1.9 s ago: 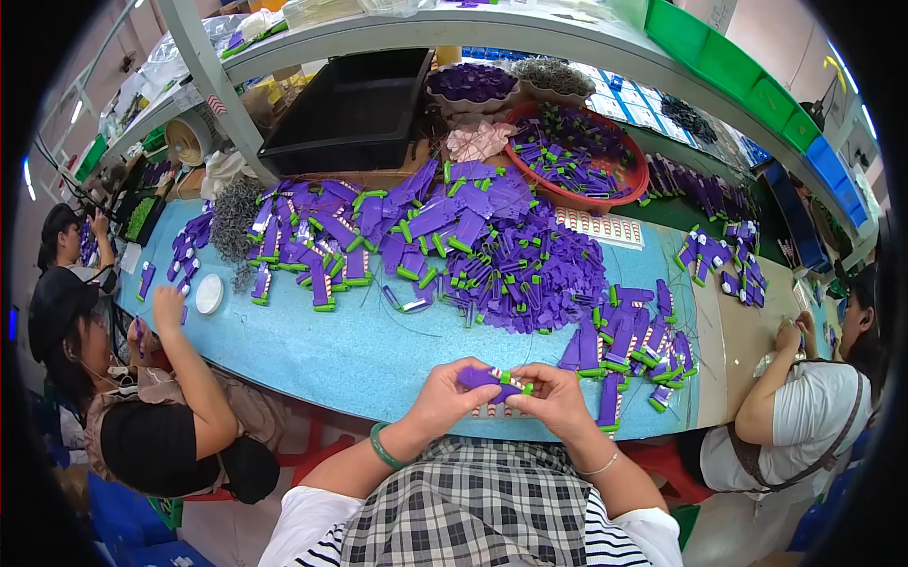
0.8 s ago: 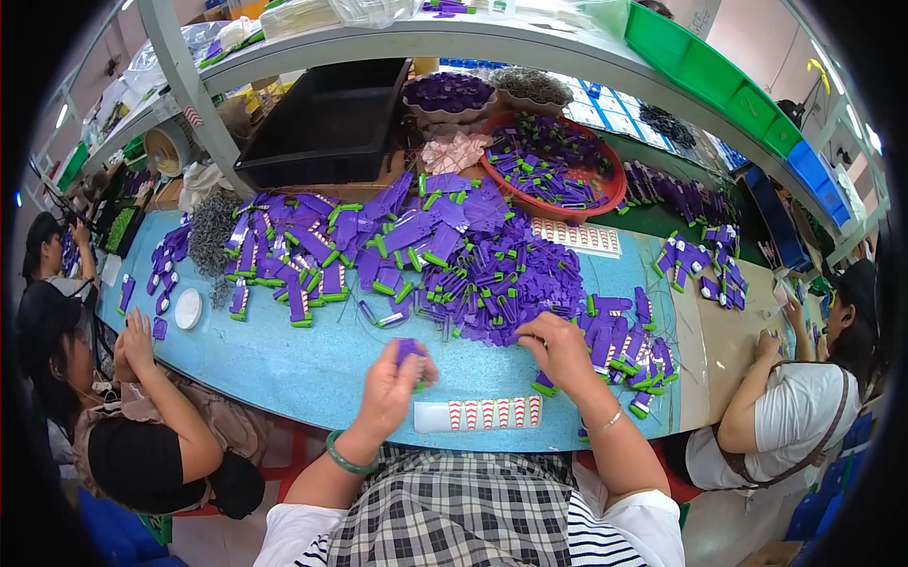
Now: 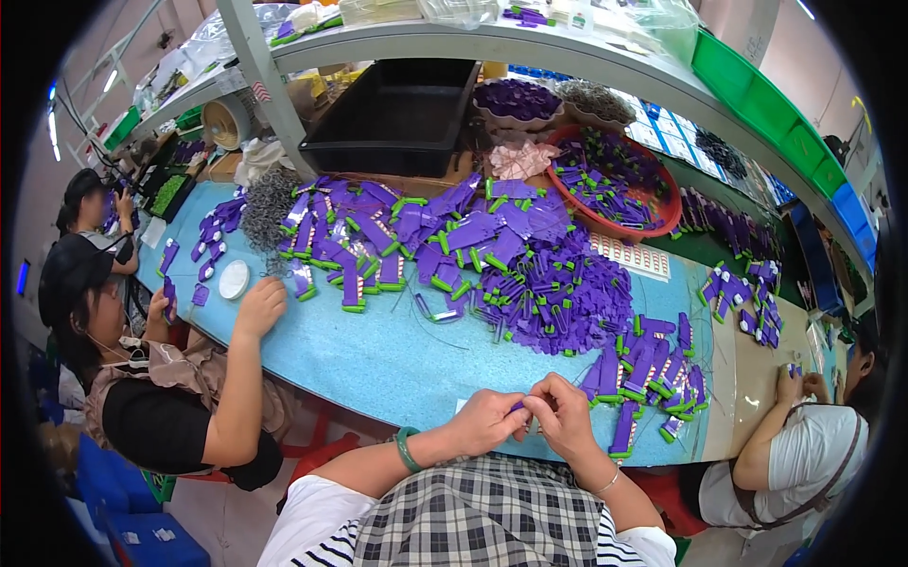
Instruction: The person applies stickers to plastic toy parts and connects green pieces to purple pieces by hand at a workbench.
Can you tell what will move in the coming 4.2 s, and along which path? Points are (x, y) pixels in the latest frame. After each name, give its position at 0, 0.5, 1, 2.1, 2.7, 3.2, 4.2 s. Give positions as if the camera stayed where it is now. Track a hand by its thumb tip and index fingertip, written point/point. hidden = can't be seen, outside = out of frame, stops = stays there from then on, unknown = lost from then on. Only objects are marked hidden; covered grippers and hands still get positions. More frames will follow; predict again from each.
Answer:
purple toy wing with green edge: (518, 408) (656, 325) stops
purple toy wing with green edge: hidden hidden (392, 277) (489, 397) (498, 380) (501, 383) (512, 396)
left hand: (530, 412)/(527, 419) (446, 271)/(427, 265) (387, 279)/(393, 270) (506, 405)/(506, 405) (500, 389)/(507, 372) (502, 401)/(514, 373) (515, 414)/(528, 406)
right hand: (525, 400)/(534, 401) (649, 354)/(655, 342) (494, 417)/(498, 401) (530, 398)/(529, 386) (516, 398)/(521, 399) (511, 403)/(520, 400) (515, 412)/(528, 389)

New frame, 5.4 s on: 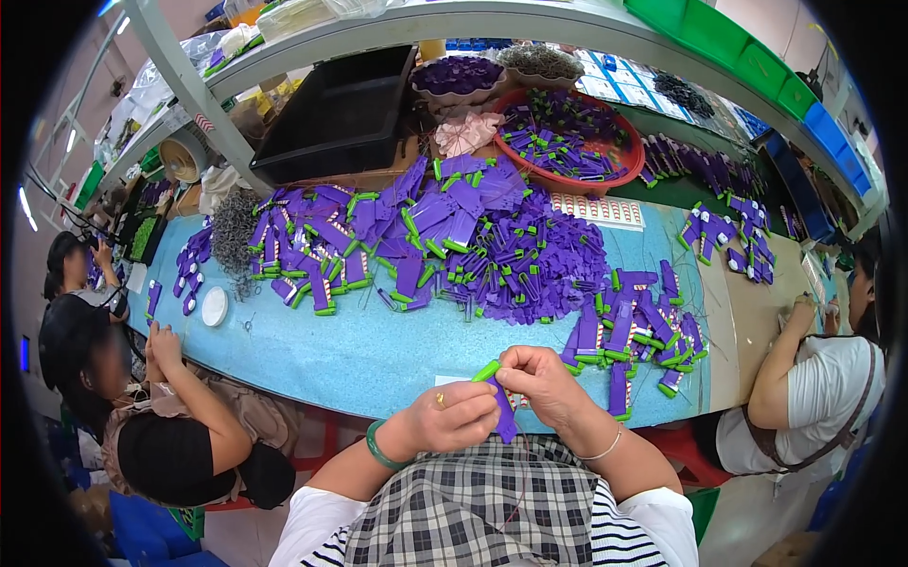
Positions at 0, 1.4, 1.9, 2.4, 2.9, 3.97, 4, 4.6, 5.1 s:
purple toy wing with green edge: (499, 403) (506, 378) (507, 358) (512, 383) (481, 392) (504, 361) (506, 367) (503, 387) (635, 326)
purple toy wing with green edge: (409, 276) (409, 276) (409, 276) (409, 276) (409, 276) (409, 276) (409, 276) (409, 276) (424, 302)
red and white striped sticker: hidden (513, 368) (521, 353) (521, 377) (500, 399) hidden hidden hidden hidden
left hand: (487, 413)/(490, 415) (470, 363)/(463, 360) (480, 373)/(480, 360) (481, 387)/(483, 376) (500, 407)/(501, 391) (505, 372)/(507, 371) (507, 375)/(508, 372) (512, 389)/(510, 392) (438, 297)/(418, 284)
right hand: (497, 372)/(501, 379) (512, 395)/(500, 370) (514, 377)/(506, 350) (529, 398)/(512, 375) (513, 398)/(500, 375) (525, 364)/(531, 360) (521, 366)/(528, 362) (507, 377)/(518, 374) (638, 301)/(642, 296)

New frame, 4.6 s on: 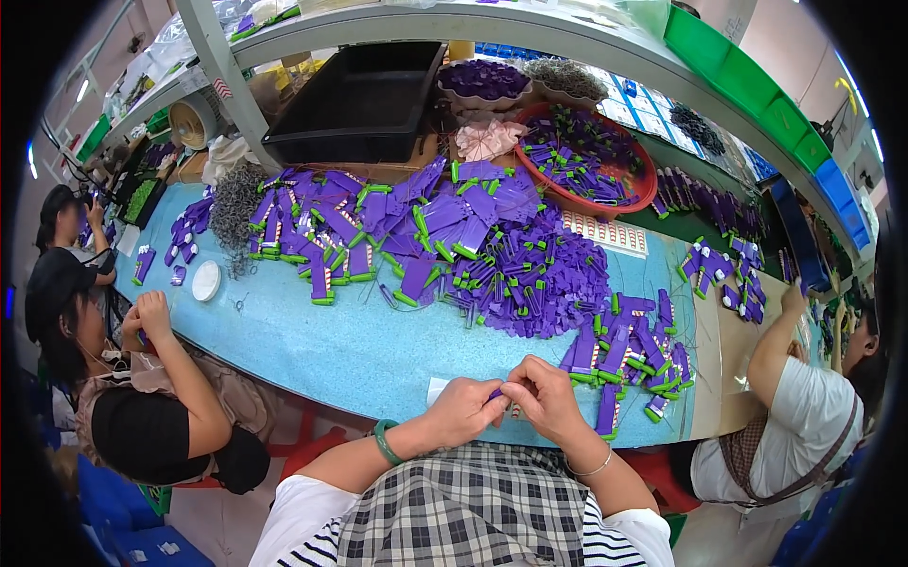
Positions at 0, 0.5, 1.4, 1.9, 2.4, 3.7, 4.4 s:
purple toy wing with green edge: (497, 397) (632, 351) hidden hidden hidden hidden hidden
purple toy wing with green edge: (414, 279) (430, 308) (460, 361) (460, 371) (476, 364) (494, 395) (497, 395)
red and white striped sticker: hidden hidden hidden (493, 375) (498, 372) (492, 397) (506, 393)
left hand: (507, 400)/(504, 403) (441, 301)/(423, 285) (463, 367)/(470, 360) (484, 383)/(482, 380) (477, 379)/(489, 356) (490, 378)/(506, 402) (483, 401)/(487, 402)
right hand: (504, 388)/(514, 386) (637, 327)/(641, 323) (492, 398)/(494, 392) (500, 385)/(507, 368) (493, 383)/(499, 381) (478, 409)/(488, 369) (509, 381)/(500, 376)

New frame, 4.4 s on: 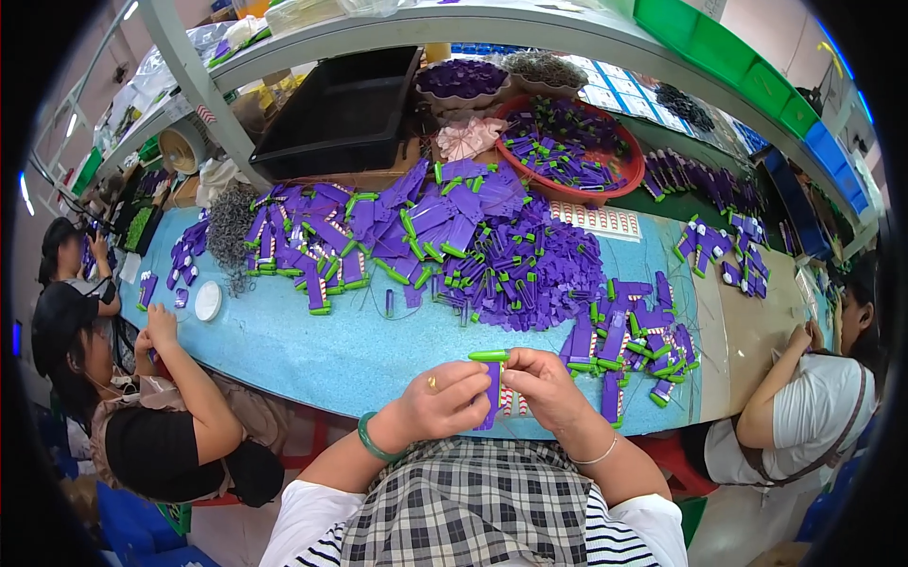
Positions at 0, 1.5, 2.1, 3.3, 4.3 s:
purple toy wing with green edge: (490, 390) (516, 370) (512, 374) (441, 352) (495, 382)
red and white striped sticker: (502, 387) (524, 360) (529, 371) hidden hidden
small purple piece with green tip: hidden (490, 347) (483, 364) hidden hidden
left hand: (480, 397)/(483, 398) (476, 354)/(473, 342) (480, 373)/(480, 360) (457, 362)/(455, 359) (506, 394)/(497, 383)
right hand: (504, 375)/(495, 371) (519, 386)/(510, 367) (522, 389)/(523, 362) (551, 336)/(551, 329) (512, 378)/(516, 364)

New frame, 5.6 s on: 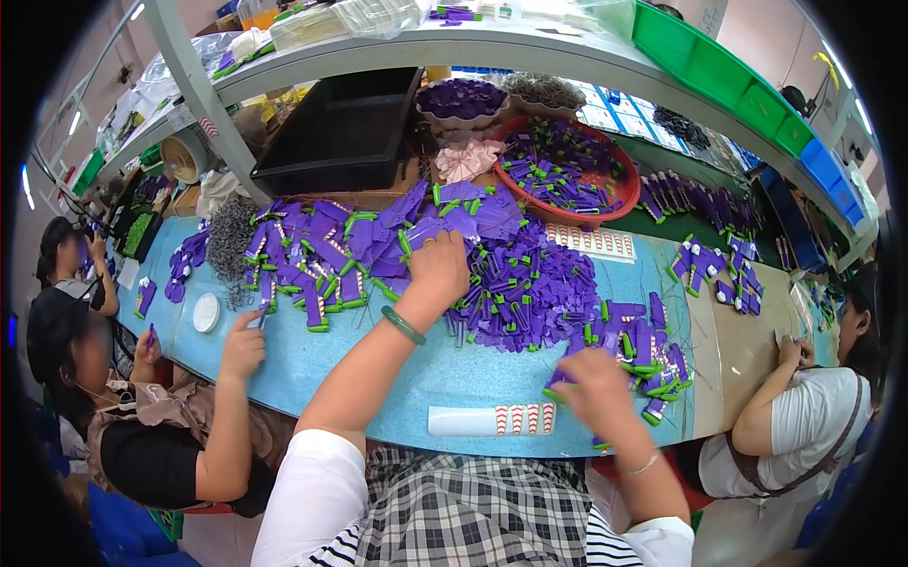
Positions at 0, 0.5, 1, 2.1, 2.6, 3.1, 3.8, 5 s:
purple toy wing with green edge: hidden (467, 373) (465, 383) (477, 384) (484, 396) (501, 409) (489, 413) (518, 384)
red and white striped sticker: (501, 420) (497, 421) (491, 382) (493, 391) (500, 401) (485, 415) hidden (532, 380)
left hand: (461, 266)/(450, 248) (472, 382)/(476, 371) (488, 400)/(487, 401) (484, 410)/(493, 378) (494, 414)/(504, 398) (502, 405)/(502, 430) (479, 418)/(477, 422) (456, 347)/(461, 338)
right hand: (559, 388)/(564, 366) (498, 411)/(500, 405) (502, 396)/(506, 379) (490, 401)/(497, 401) (497, 404)/(509, 400) (485, 414)/(483, 405) (497, 388)/(499, 396) (526, 396)/(520, 380)

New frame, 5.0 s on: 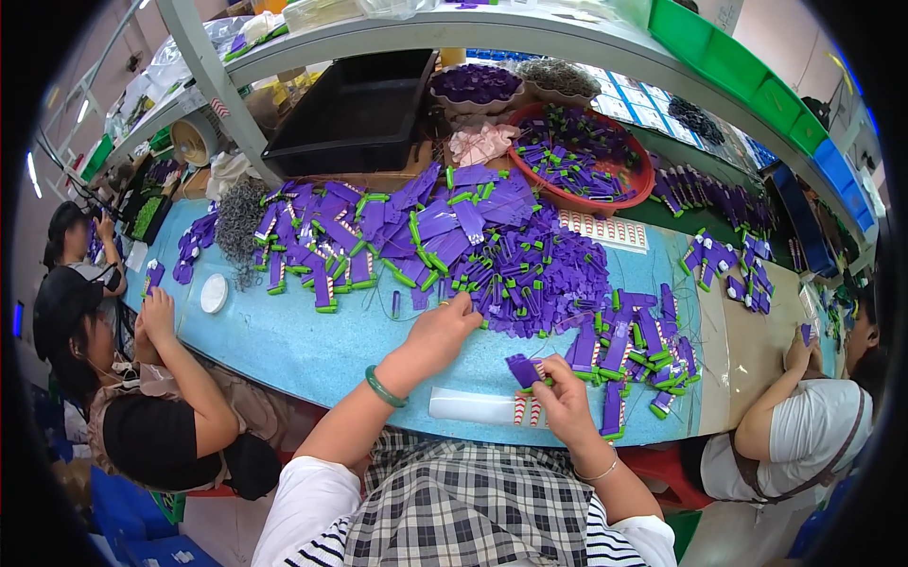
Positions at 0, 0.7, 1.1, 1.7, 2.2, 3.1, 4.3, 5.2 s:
purple toy wing with green edge: (526, 371) (518, 376) (514, 379) (497, 385) (513, 366) (485, 382) (462, 350) (505, 389)
red and white striped sticker: (541, 369) (533, 375) (530, 378) (513, 379) (509, 379) (501, 380) hidden hidden
small purple piece with green tip: hidden hidden hidden hidden (500, 384) (522, 397) hidden hidden
left hand: (465, 331)/(470, 323) (459, 325)/(472, 318) (461, 323)/(467, 312) (482, 385)/(489, 368) (496, 393)/(498, 375) (504, 396)/(506, 387) (466, 349)/(475, 345) (518, 393)/(519, 396)
right hand: (534, 384)/(528, 368) (526, 394)/(518, 368) (525, 396)/(517, 372) (515, 394)/(507, 372) (522, 385)/(513, 369) (508, 410)/(515, 376) (549, 342)/(534, 327) (514, 380)/(521, 378)

